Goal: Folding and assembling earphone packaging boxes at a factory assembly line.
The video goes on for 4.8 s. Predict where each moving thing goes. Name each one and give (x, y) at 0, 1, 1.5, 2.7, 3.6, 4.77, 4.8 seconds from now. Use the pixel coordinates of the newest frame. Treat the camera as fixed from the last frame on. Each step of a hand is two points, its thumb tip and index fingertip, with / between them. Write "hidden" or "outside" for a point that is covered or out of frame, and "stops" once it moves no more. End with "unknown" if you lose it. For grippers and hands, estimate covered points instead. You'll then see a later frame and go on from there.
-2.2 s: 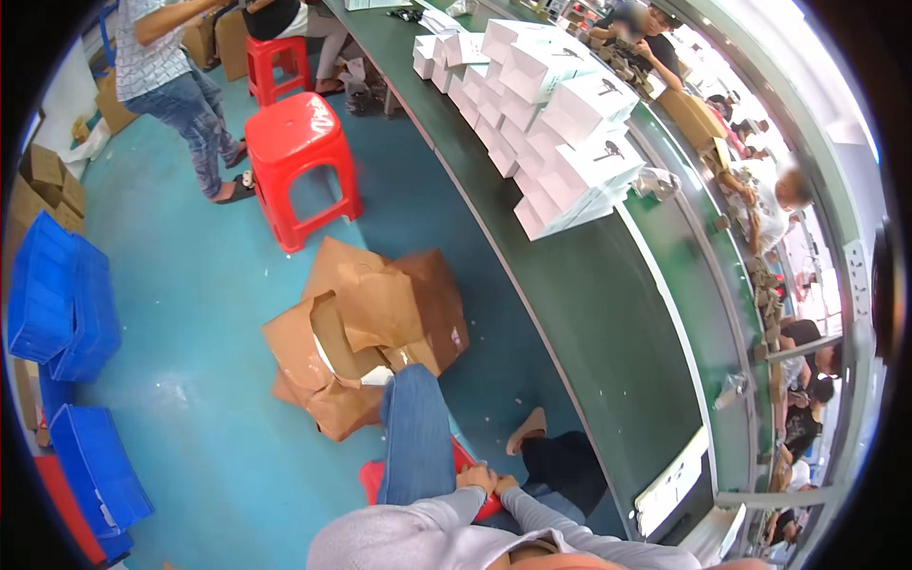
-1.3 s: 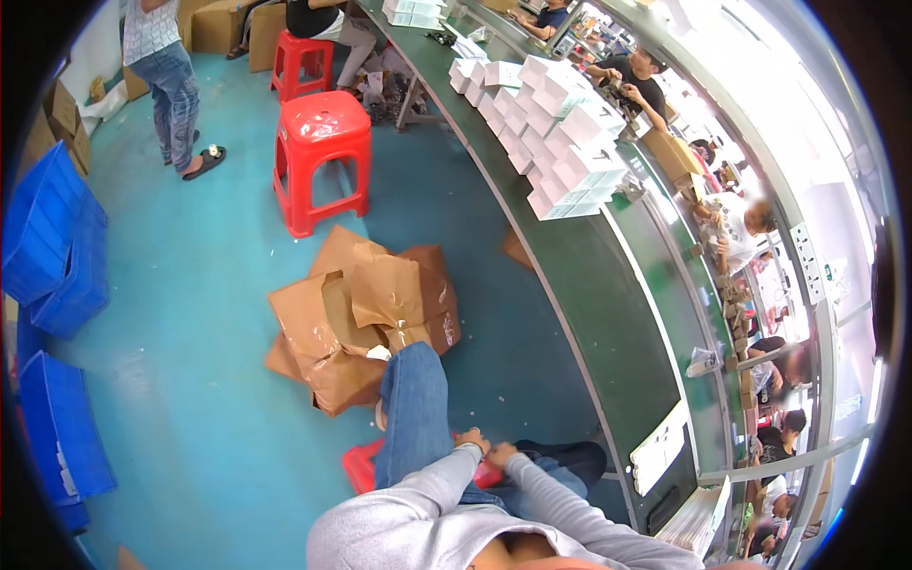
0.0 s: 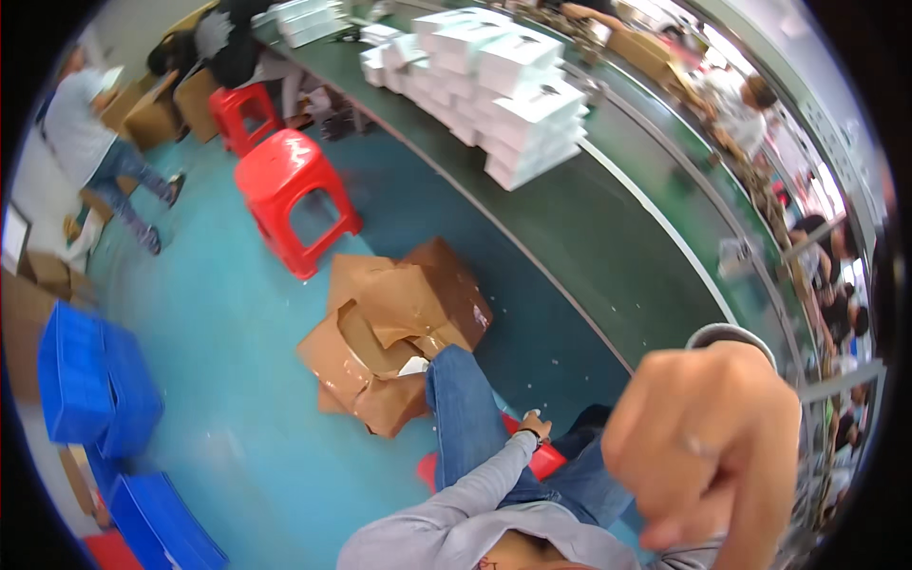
white earphone packaging box: hidden (702, 390) (712, 421) (640, 439) (646, 440) (619, 443) (618, 442)
left hand: (548, 423)/(537, 413) (619, 455)/(628, 441) (659, 468)/(733, 417) (663, 456)/(671, 403) (673, 441)/(669, 394) (646, 449)/(650, 420) (647, 446)/(646, 420)
right hand: (664, 526)/(664, 561) (689, 440)/(724, 408) (713, 481)/(737, 472) (638, 466)/(645, 439) (667, 450)/(671, 429) (627, 456)/(641, 420) (627, 456)/(641, 419)

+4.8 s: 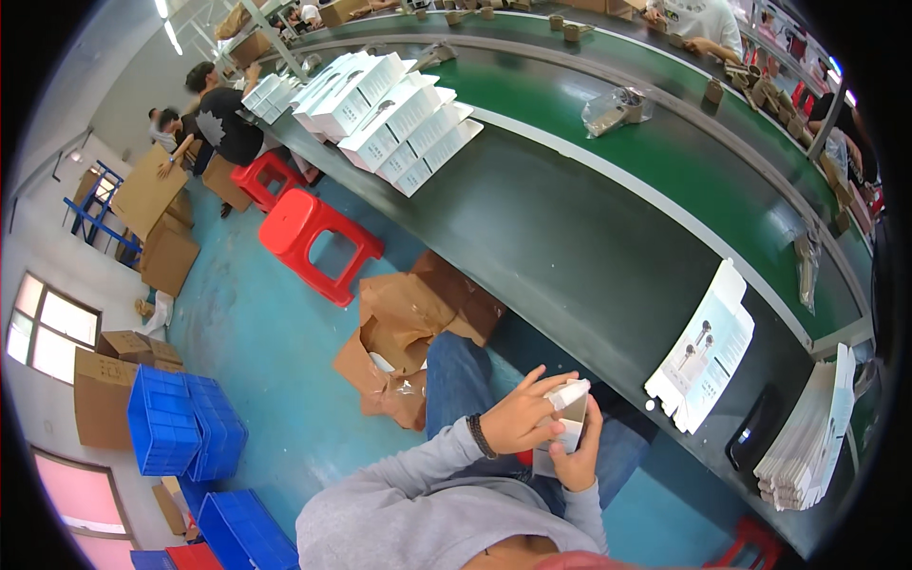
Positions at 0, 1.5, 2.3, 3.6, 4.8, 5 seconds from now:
white earphone packaging box: (564, 426) (522, 400) (523, 384) (537, 410) (559, 431) (560, 433)
left hand: (563, 434)/(574, 400) (553, 429)/(555, 364) (507, 424)/(515, 336) (473, 378)/(511, 335) (521, 379)/(552, 364) (528, 390)/(552, 358)
right hand: (550, 444)/(585, 398) (553, 402)/(550, 378) (561, 393)/(547, 338) (577, 457)/(562, 404) unknown

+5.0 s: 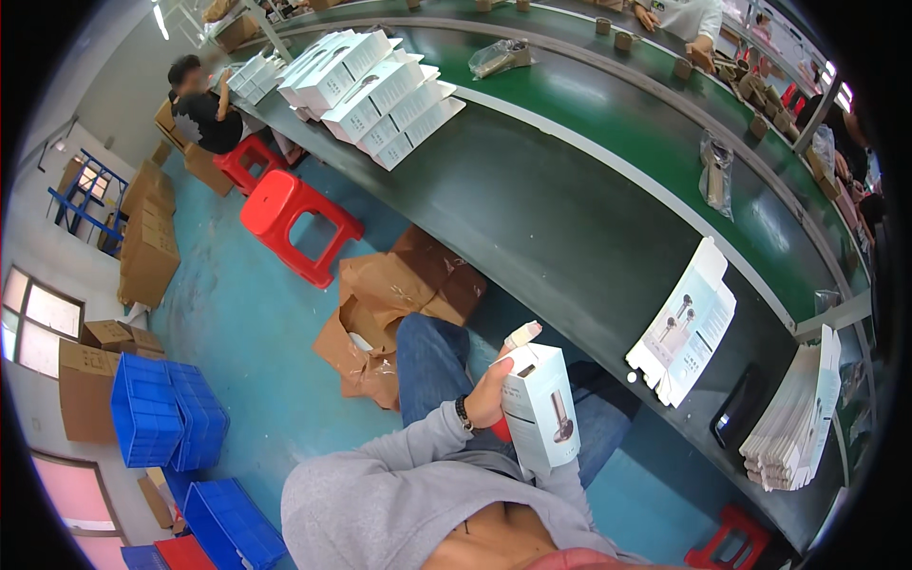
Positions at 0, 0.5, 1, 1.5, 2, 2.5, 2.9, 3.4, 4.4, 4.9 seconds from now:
white earphone packaging box: (540, 406) (541, 406) (543, 408) (542, 404) (549, 406) (467, 310) (399, 167) (415, 145) (442, 141) (442, 141)
white earphone packaging box: (683, 325) (683, 325) (683, 325) (683, 325) (683, 325) (683, 325) (683, 325) (683, 325) (556, 421) (542, 378)
left hand: (506, 357)/(530, 328) (515, 360)/(536, 330) (520, 361)/(541, 334) (517, 354)/(538, 326) (515, 373)/(541, 331) (379, 319)/(376, 251) (382, 186)/(313, 172) (403, 183)/(354, 179) (506, 455)/(557, 395) (529, 386)/(524, 357)
right hand: (545, 407)/(540, 380) (549, 408)/(538, 384) (551, 405)/(541, 381) (550, 404)/(542, 379) (556, 406)/(551, 380) (601, 414)/(589, 380) (573, 410)/(565, 387) (617, 407)/(638, 376) (562, 415)/(554, 409) (545, 390)/(560, 377)

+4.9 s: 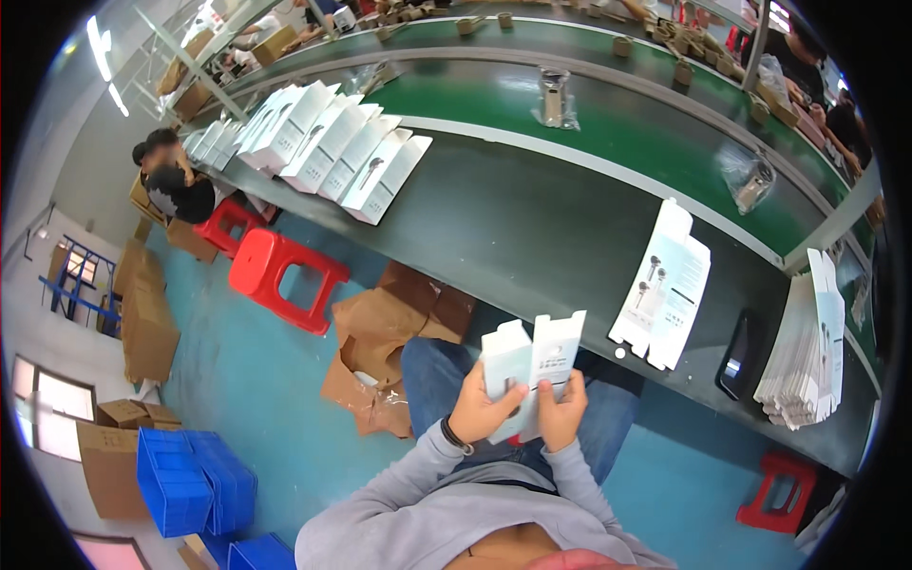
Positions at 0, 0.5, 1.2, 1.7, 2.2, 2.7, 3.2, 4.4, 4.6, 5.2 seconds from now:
white earphone packaging box: (532, 373) (494, 363) (511, 380) (504, 367) (495, 362) (506, 366) (486, 353) (402, 181) stops
white earphone packaging box: (663, 288) (663, 288) (663, 288) (663, 288) (663, 288) (663, 288) (663, 288) (663, 326) (538, 399) (552, 378)
left hand: (519, 383)/(509, 358) (503, 392)/(482, 328) (517, 401)/(516, 347) (508, 382)/(499, 342) (524, 437)/(476, 358) (533, 436)/(513, 359) (496, 415)/(494, 330) (422, 532)/(512, 471) (529, 451)/(587, 398) (545, 420)/(551, 376)
right hand: (539, 384)/(551, 368) (551, 374)/(553, 352) (508, 407)/(531, 354) (523, 378)/(528, 350) (499, 380)/(505, 371) (505, 375)/(521, 364) (488, 403)/(502, 352) (710, 425)/(705, 400) (604, 418)/(595, 401) (508, 450)/(555, 377)

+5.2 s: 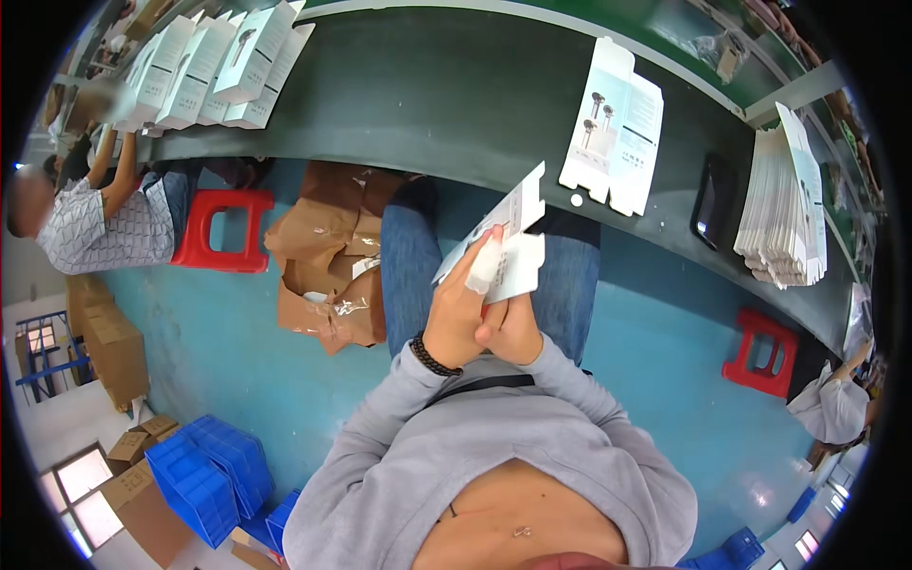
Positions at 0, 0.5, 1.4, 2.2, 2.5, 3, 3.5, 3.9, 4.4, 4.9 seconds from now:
white earphone packaging box: (499, 239) (493, 254) (481, 261) (455, 270) (453, 274) (432, 259) (212, 42) (267, 45) (221, 40) (228, 47)
white earphone packaging box: (614, 128) (614, 128) (614, 128) (614, 128) (614, 128) (614, 128) (614, 128) (614, 128) (614, 128) (645, 131)
left hand: (503, 290)/(496, 237) (490, 330)/(489, 253) (494, 301)/(473, 241) (471, 286)/(462, 265) (501, 339)/(443, 253) (448, 315)/(358, 217) (202, 108)/(149, 123) (256, 59)/(207, 50) (217, 79)/(169, 87) (445, 180)/(389, 110)
right hand: (469, 336)/(502, 238) (482, 308)/(511, 212) (518, 255)/(512, 235) (472, 275)/(472, 266) (463, 269)/(473, 262) (449, 299)/(460, 225) (589, 196)/(607, 148) (587, 209)/(600, 171) (591, 208)/(608, 168) (689, 222)/(687, 214)

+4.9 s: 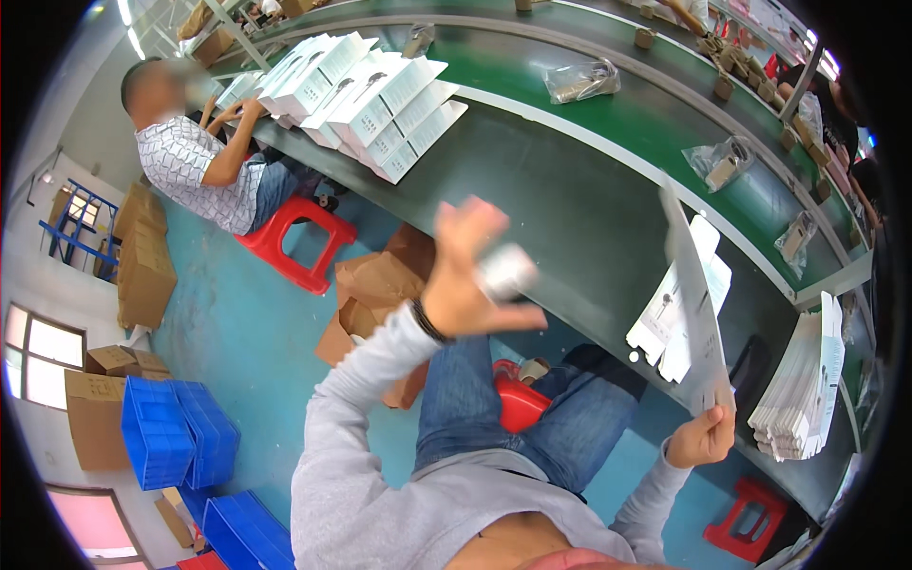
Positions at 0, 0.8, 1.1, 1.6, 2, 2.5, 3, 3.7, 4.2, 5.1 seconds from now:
white earphone packaging box: (697, 306) (582, 371) (567, 389) (570, 390) (544, 401) (550, 389) (537, 381) (527, 384) (524, 385) (317, 62)
left hand: (528, 308)/(512, 241) (568, 386)/(565, 354) (521, 439)/(564, 337) (555, 432)/(552, 359) (545, 403)/(559, 366) (541, 386)/(556, 374) (537, 389)/(540, 338) (538, 395)/(553, 370) (556, 421)/(559, 375) (287, 95)/(261, 92)
right hand: (705, 394)/(707, 386) (586, 393)/(601, 373) (575, 387)/(582, 364) (556, 414)/(589, 360) (536, 418)/(568, 368) (569, 384)/(574, 370) (544, 392)/(560, 358) (544, 383)/(542, 361) (534, 388)/(542, 356) (647, 360)/(689, 320)

